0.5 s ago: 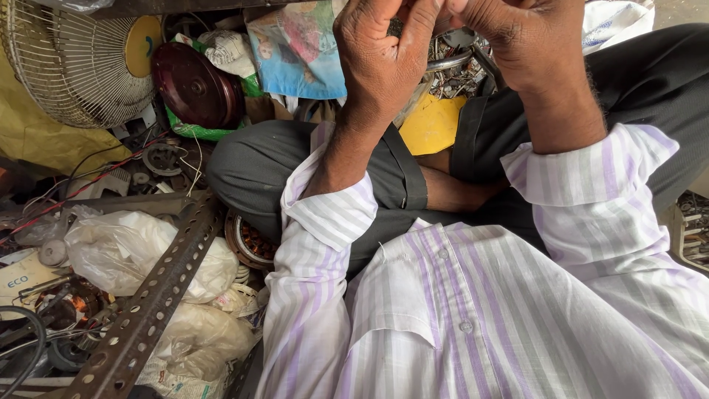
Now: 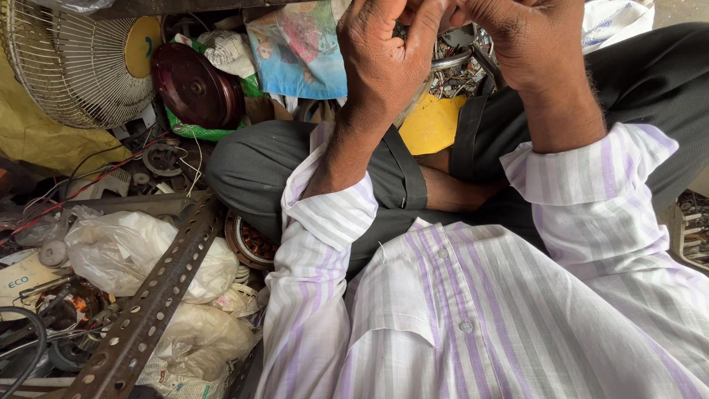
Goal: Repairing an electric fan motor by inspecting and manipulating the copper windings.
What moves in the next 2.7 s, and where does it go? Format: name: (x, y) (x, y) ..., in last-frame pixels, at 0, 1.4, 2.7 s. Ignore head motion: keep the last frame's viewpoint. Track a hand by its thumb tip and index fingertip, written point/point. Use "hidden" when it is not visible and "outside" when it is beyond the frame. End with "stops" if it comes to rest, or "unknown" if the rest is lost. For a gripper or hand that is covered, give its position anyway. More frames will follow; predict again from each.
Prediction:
left hand: outside outside (454, 9)/outside

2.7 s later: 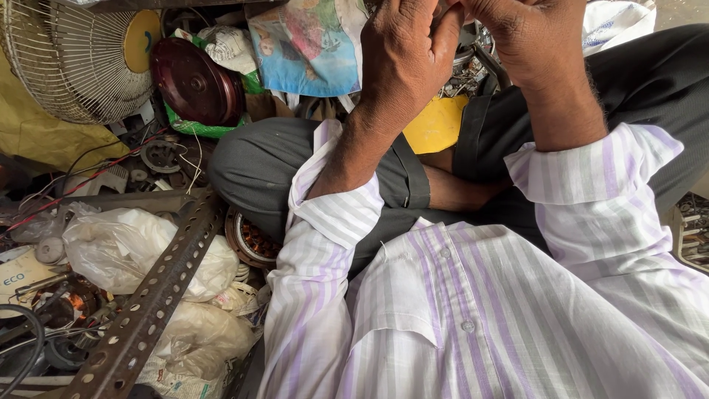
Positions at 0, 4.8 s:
left hand: (458, 9)/outside (459, 34)/outside
right hand: outside outside/(466, 15)

